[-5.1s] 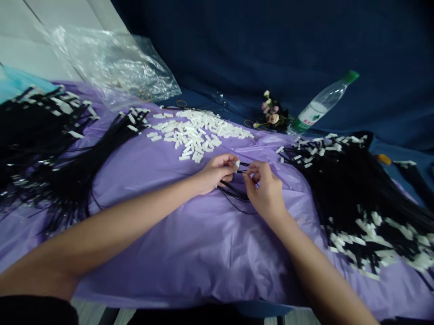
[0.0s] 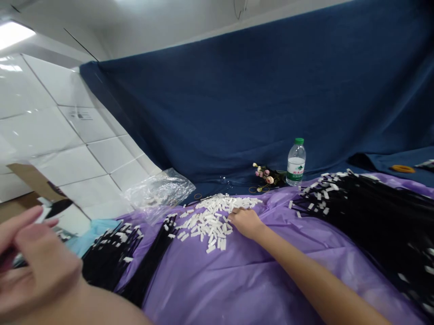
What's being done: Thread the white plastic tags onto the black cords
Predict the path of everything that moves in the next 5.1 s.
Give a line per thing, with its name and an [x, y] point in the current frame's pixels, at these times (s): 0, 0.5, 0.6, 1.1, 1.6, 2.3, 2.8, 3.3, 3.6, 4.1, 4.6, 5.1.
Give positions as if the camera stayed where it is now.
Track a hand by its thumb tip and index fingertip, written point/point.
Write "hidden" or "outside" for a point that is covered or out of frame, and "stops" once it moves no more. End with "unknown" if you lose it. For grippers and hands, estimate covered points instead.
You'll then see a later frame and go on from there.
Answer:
bunch of black cords with a white end tag: hidden [154, 171] [195, 167] [264, 228] [261, 242] [259, 253] [262, 253] [263, 250] [257, 246] [250, 245] [244, 241] [243, 244]
small white plastic tag: hidden [227, 186] [234, 177] [240, 181] [240, 186] [228, 191] [234, 191] [239, 191] [226, 184] [219, 182] [215, 181] [219, 185]
right hand: [231, 223]/[233, 220] [227, 190]/[226, 189] [233, 182]/[233, 179] [238, 185]/[241, 181] [238, 194]/[232, 181] [225, 199]/[224, 187] [233, 197]/[236, 172] [238, 197]/[242, 165] [237, 214]/[233, 187] [232, 213]/[229, 198] [263, 165]/[265, 156] [362, 125]/[353, 125]

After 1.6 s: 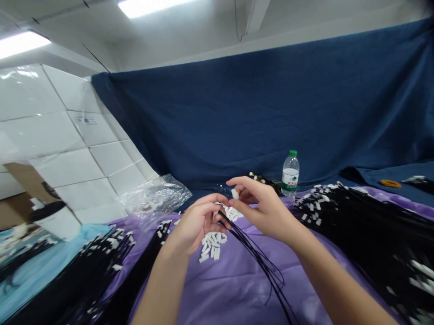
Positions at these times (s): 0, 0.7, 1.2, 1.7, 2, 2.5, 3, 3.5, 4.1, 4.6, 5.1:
bunch of black cords with a white end tag: [252, 248] [250, 259] [253, 259] [254, 256] [248, 252] [242, 250] [237, 247] [234, 249] [237, 253] stops
small white plastic tag: [235, 193] [223, 198] [229, 198] [233, 198] [222, 191] [215, 189] [212, 188] [215, 192] [218, 193] stops
left hand: [223, 208]/[228, 204] [229, 192]/[227, 205] [233, 195]/[234, 204] [234, 198]/[235, 201] [223, 189]/[223, 197] [218, 186]/[217, 194] [214, 185]/[213, 194] [218, 189]/[216, 198] [221, 193]/[219, 203] [222, 191]/[221, 201] [223, 193]/[223, 202]
right hand: [232, 201]/[227, 188] [220, 206]/[219, 194] [228, 204]/[231, 181] [232, 204]/[237, 174] [231, 220]/[228, 194] [226, 219]/[224, 204] [256, 174]/[258, 166] [338, 143]/[330, 143] [231, 199]/[223, 194] [236, 200]/[234, 185] [239, 198]/[239, 187]

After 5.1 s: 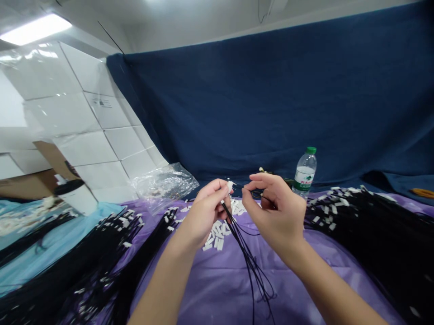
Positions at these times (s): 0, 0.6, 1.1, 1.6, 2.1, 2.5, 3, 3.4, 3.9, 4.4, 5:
bunch of black cords with a white end tag: [246, 251] [240, 256] [238, 256] [245, 251] [254, 257] [250, 251] [244, 247] [244, 247] [248, 249] [247, 251] [248, 253]
small white plastic tag: [230, 185] [230, 187] [233, 188] [224, 183] [218, 181] [219, 181] [219, 182] [223, 184] [228, 185] [229, 186] [233, 186]
left hand: [233, 185]/[232, 195] [233, 187]/[229, 199] [237, 188]/[233, 200] [229, 183]/[224, 194] [223, 181]/[223, 189] [225, 182]/[223, 190] [224, 182]/[221, 190] [229, 184]/[226, 192] [232, 184]/[229, 195] [235, 186]/[231, 195] [238, 185]/[236, 194]
right hand: [250, 192]/[251, 180] [247, 198]/[240, 190] [246, 193]/[247, 179] [243, 197]/[242, 185] [237, 209]/[230, 197] [238, 201]/[234, 193] [287, 161]/[286, 161] [346, 148]/[343, 147] [267, 176]/[263, 169] [250, 193]/[246, 178] [250, 190]/[247, 179]

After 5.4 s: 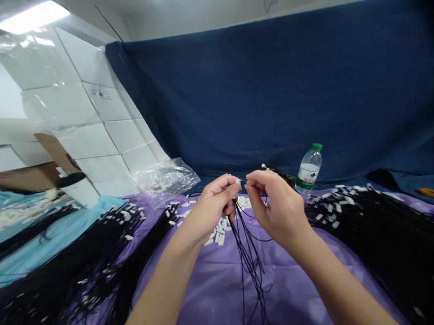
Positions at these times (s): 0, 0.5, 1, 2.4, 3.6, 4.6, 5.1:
small white plastic tag: [238, 182] [220, 175] [221, 176] [222, 177] [240, 184] stops
left hand: [244, 183]/[241, 191] [226, 175]/[224, 183] [225, 175]/[226, 182] [226, 175]/[226, 183] [246, 182]/[245, 193] stops
right hand: [253, 186]/[246, 180] [252, 217]/[243, 203] [240, 209]/[244, 200] [397, 136]/[378, 139] [255, 184]/[256, 180] [258, 190]/[257, 188] [264, 187]/[260, 183]

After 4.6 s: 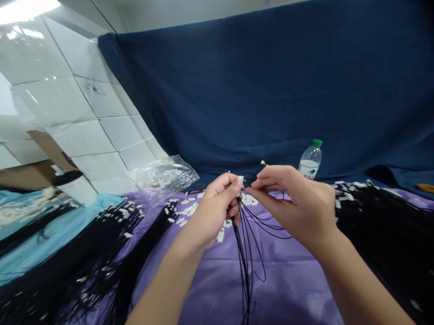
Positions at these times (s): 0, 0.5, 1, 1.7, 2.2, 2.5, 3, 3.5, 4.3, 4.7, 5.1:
bunch of black cords with a white end tag: [245, 253] [247, 252] [247, 251] [247, 251] [255, 251] [257, 251] [257, 250] [256, 251] [251, 251] stops
small white plastic tag: [240, 181] [239, 180] [240, 179] [245, 179] [250, 179] [250, 178] [247, 176] [248, 177] [248, 177] [249, 178] [250, 179]
left hand: [246, 180]/[242, 191] [244, 177]/[241, 189] [244, 176]/[242, 188] [251, 180]/[249, 183] [252, 181]/[254, 182] [254, 180]/[254, 181] [251, 177]/[251, 178] [253, 176]/[251, 179] [252, 178]/[252, 180] [253, 179]/[253, 182] [254, 181]/[256, 185]
right hand: [258, 186]/[256, 185] [264, 184]/[259, 179] [262, 186]/[267, 177] [263, 186]/[287, 175] [267, 184]/[289, 175] [266, 185]/[290, 174] [267, 183]/[287, 173] [264, 183]/[284, 175] [264, 181]/[282, 174] [265, 179]/[293, 174] [261, 183]/[293, 178]

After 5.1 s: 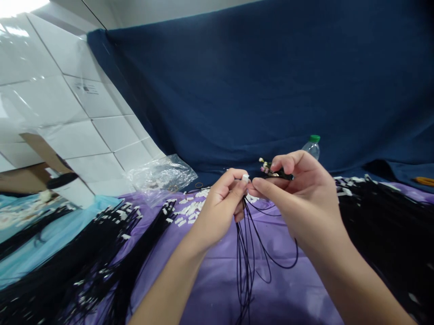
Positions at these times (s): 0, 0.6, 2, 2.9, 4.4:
bunch of black cords with a white end tag: [247, 253] [241, 248] [243, 249] [244, 244] [241, 249]
small white plastic tag: [245, 178] [232, 176] [227, 173] [231, 175] [233, 178]
left hand: [249, 179]/[251, 184] [239, 174]/[235, 183] [234, 173]/[231, 179] [238, 174]/[234, 182] [238, 175]/[235, 191]
right hand: [255, 181]/[288, 175] [272, 188]/[272, 180] [243, 207]/[253, 195] [416, 128]/[426, 115] [249, 176]/[247, 179]

